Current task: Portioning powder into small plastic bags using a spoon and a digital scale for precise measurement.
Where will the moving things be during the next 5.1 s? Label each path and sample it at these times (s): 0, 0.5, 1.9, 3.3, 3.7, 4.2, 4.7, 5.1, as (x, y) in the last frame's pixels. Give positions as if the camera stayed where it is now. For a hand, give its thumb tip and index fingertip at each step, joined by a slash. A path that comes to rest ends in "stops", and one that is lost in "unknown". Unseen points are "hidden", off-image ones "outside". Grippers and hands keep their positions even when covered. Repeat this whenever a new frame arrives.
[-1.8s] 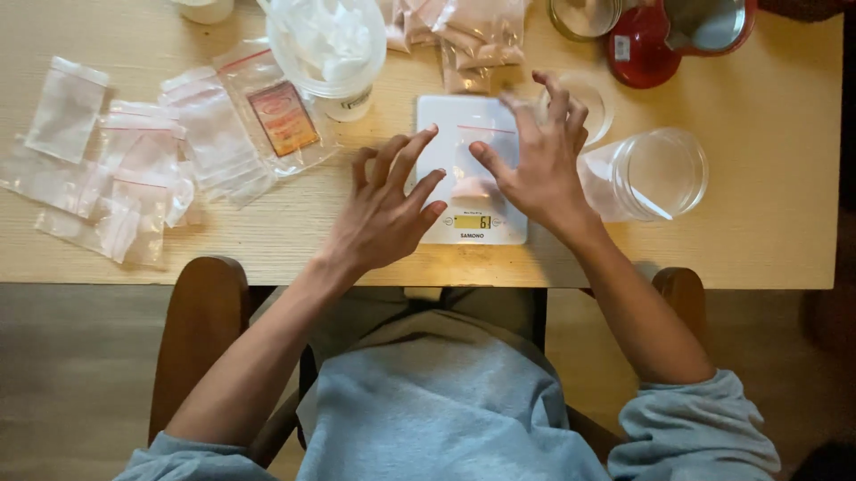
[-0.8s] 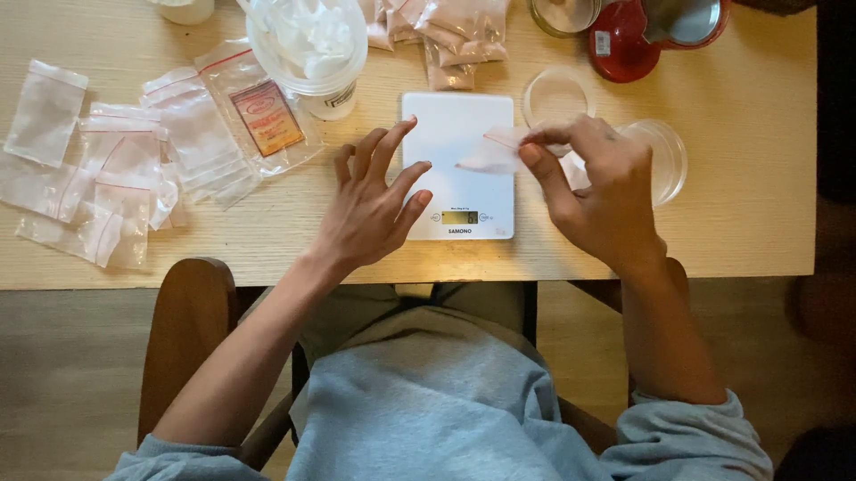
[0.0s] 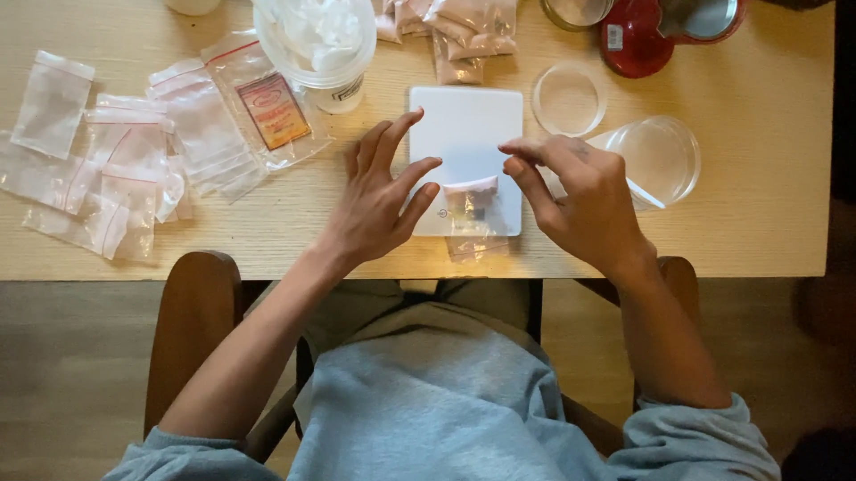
small zip bag with red seal: (475, 218) (475, 218) (462, 208) (435, 216) (433, 227) stops
white plastic spoon: (639, 192) (639, 192) (639, 192) (666, 160) (518, 175) (478, 199) (500, 176) (534, 162)
left hand: (434, 182)/(436, 167) (437, 182)/(438, 168) (455, 202)/(470, 205) (440, 218)/(450, 214) (439, 230)/(472, 228) (442, 192)/(477, 207) (454, 188)/(444, 240) (433, 197)/(469, 222)
right hand: (510, 161)/(506, 146) (496, 257)/(503, 238) (491, 188)/(481, 176) (789, 155)/(821, 153) (589, 163)/(616, 155) (503, 186)/(507, 184) (534, 147)/(530, 148) (593, 112)/(588, 134)

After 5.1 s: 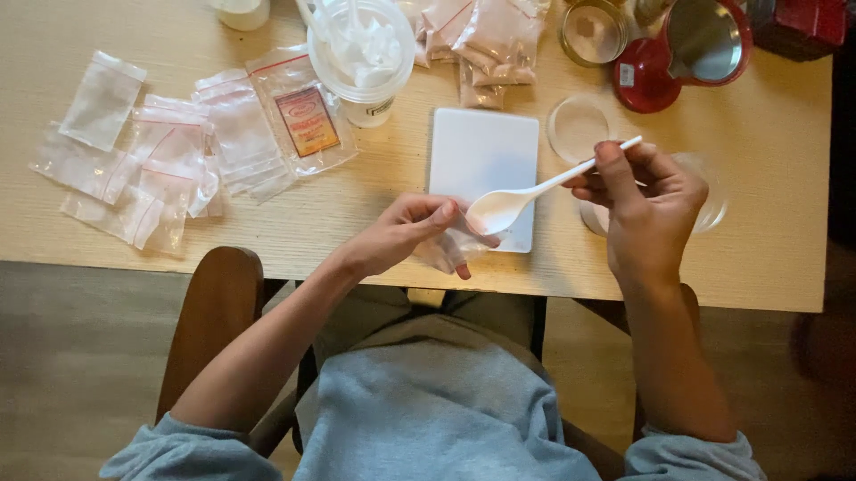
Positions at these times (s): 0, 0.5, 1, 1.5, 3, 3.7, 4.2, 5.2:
small zip bag with red seal: (452, 240) (471, 223) (508, 189) (499, 177) (490, 169) (490, 169) (477, 208) (482, 259)
white plastic spoon: (548, 184) (691, 177) (734, 204) (720, 208) (655, 195) stops
left hand: (455, 210)/(485, 236) (467, 206)/(492, 211) (508, 185)/(523, 175) (493, 162)/(514, 132) (433, 153)/(442, 132) (443, 164)/(450, 148) (466, 196)/(470, 178) (466, 258)/(466, 267)
right hand: (605, 142)/(599, 162) (772, 152)/(761, 162) (771, 201)/(771, 203) (763, 202)/(758, 207) (699, 213)/(745, 164) (501, 176)/(513, 140) (497, 190)/(500, 182) (474, 278)/(483, 267)

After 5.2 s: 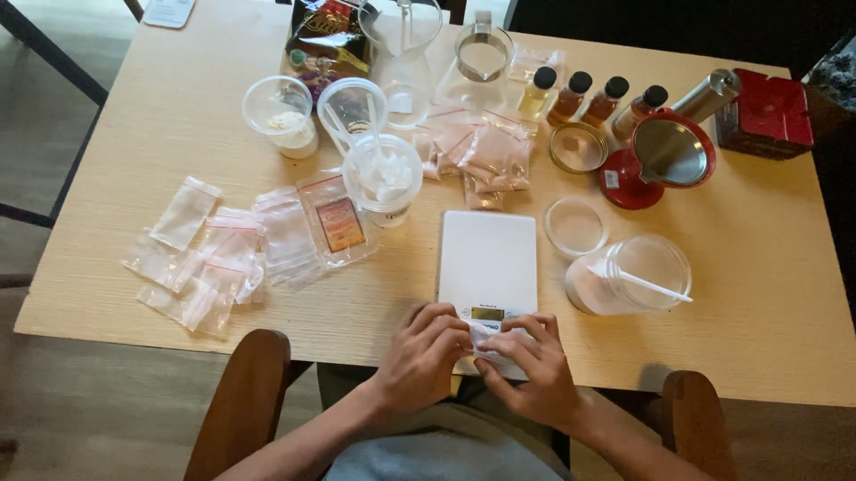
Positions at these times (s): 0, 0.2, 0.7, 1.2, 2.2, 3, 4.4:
small zip bag with red seal: (481, 341) (477, 341) (470, 366) (463, 346) (477, 359) (475, 352) (482, 325)
left hand: (466, 339)/(466, 348) (465, 343)/(467, 355) (458, 342)/(467, 357) (436, 314)/(444, 328) (467, 386)/(481, 346) (476, 353)/(474, 352) (451, 328)/(453, 327)
right hand: (475, 358)/(483, 348) (476, 359)/(483, 354) (480, 359)/(489, 361) (482, 346)/(494, 347) (502, 346)/(497, 343) (477, 355)/(475, 349) (505, 321)/(499, 320)

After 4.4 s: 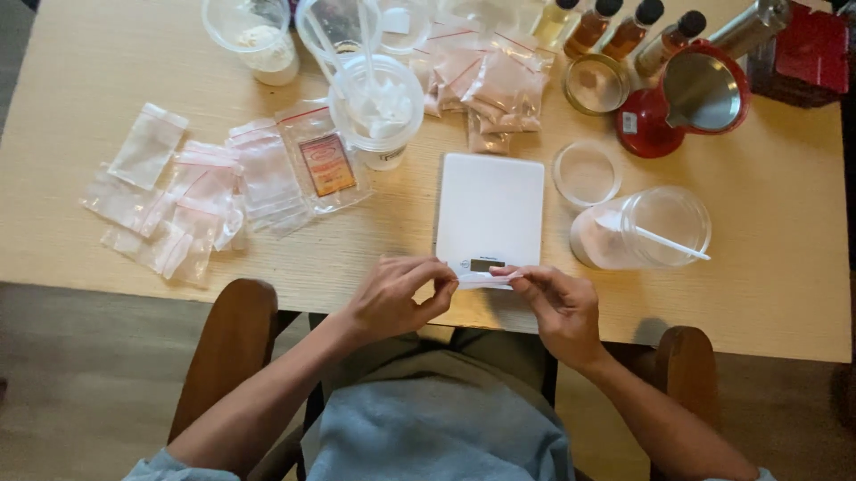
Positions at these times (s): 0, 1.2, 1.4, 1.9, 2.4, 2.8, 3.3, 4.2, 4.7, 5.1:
small zip bag with red seal: (484, 279) (513, 81) stops
small zip bag with red seal: hidden (267, 157) (269, 150) (367, 259) (507, 296) (503, 325) (485, 315) (471, 337) (467, 348) (479, 331)
left hand: (454, 283)/(456, 282) (269, 144)/(268, 138) (269, 143)/(255, 112) (352, 225)/(355, 227) (506, 312)/(517, 304) (499, 322)/(502, 311) (491, 326)/(495, 273) (491, 318)/(474, 287) (494, 329)/(490, 310) (505, 351)/(499, 303)
right hand: (512, 277)/(506, 276) (542, 79)/(579, 31) (513, 114)/(528, 73) (443, 317)/(451, 246) (512, 315)/(515, 303) (501, 329)/(512, 324) (498, 318)/(498, 307) (484, 349)/(478, 303) (468, 359)/(486, 336) (491, 353)/(484, 346)

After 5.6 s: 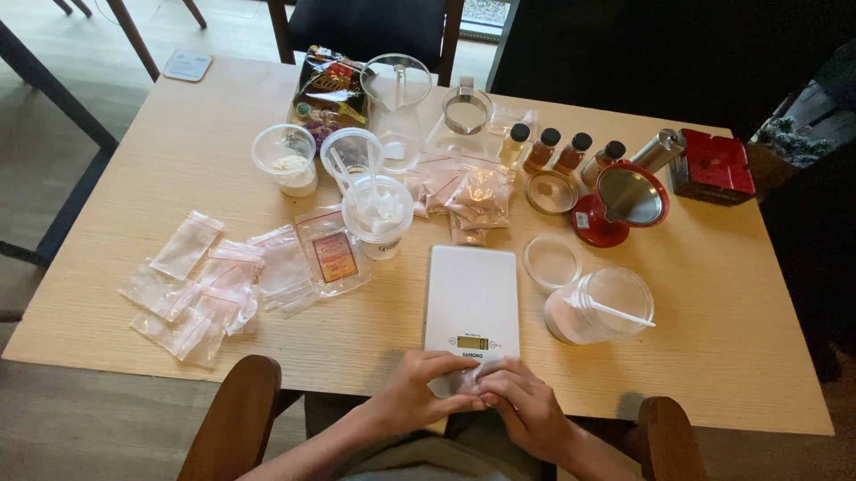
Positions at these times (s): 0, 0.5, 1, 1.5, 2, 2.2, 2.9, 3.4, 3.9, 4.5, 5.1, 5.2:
small zip bag with red seal: (469, 381) (477, 397) (455, 367) (477, 359) (561, 357) (555, 378) (546, 375) (542, 375) (550, 378) (558, 364) (599, 347) (585, 329)
white plastic spoon: (610, 309) (610, 309) (610, 309) (610, 309) (598, 316) (600, 335) (603, 342) (590, 339) (600, 351) (640, 336) (654, 327) (660, 329)
clear plastic jar of pink powder: (598, 306) (598, 306) (598, 306) (598, 306) (590, 308) (580, 327) (592, 342) (597, 338) (601, 336) (596, 318) (596, 310) (596, 310)
left hand: (480, 407)/(476, 367) (479, 410)/(476, 387) (471, 381)/(464, 347) (497, 385)/(499, 344) (567, 381)/(579, 354) (564, 399)/(569, 375) (586, 406)/(587, 393) (586, 405)/(583, 392) (602, 409)/(603, 393) (605, 403)/(606, 377) (612, 376)/(615, 339) (597, 352)/(594, 316)
right hand: (488, 395)/(480, 391) (475, 430)/(450, 428) (529, 387)/(531, 378) (639, 323)/(666, 305) (620, 324)/(621, 323) (620, 344)/(632, 336) (619, 350)/(619, 346) (605, 356)/(614, 349) (609, 351)/(617, 352) (677, 337)/(668, 333) (698, 335)/(688, 332) (708, 338)/(698, 336)

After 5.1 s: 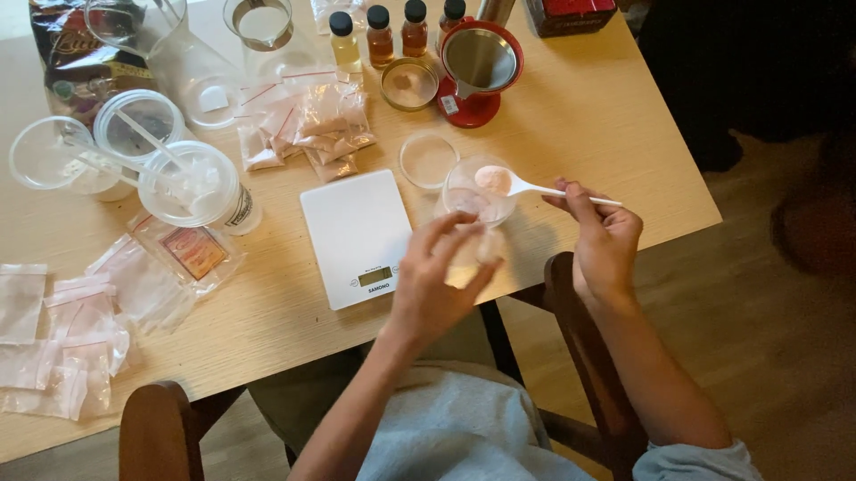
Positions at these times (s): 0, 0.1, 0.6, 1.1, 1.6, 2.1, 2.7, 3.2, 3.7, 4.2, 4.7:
small zip bag with red seal: (475, 238) (458, 225) (454, 230) (449, 259) (411, 242) (396, 247) (370, 247) (358, 231) stops
white plastic spoon: (542, 190) (547, 190) (528, 215) (486, 196) (551, 148) (468, 203) stops
left hand: (496, 261)/(485, 225) (476, 243)/(461, 209) (471, 238)/(459, 200) (469, 280)/(468, 243) (388, 225)/(430, 195) (372, 218)/(420, 203) (356, 276)/(350, 228) (352, 258)/(349, 238) (315, 255)/(275, 225) outside (42, 293)/(49, 287)
right hand: (568, 187)/(562, 186) (577, 186)/(569, 187) (544, 203)/(542, 204) (452, 184)/(487, 216) (574, 105)/(549, 137) (425, 282)/(442, 226) (377, 260)/(382, 258) (366, 239)/(376, 222) (366, 240)/(380, 215) (406, 351)/(414, 341) (399, 339)/(419, 333)

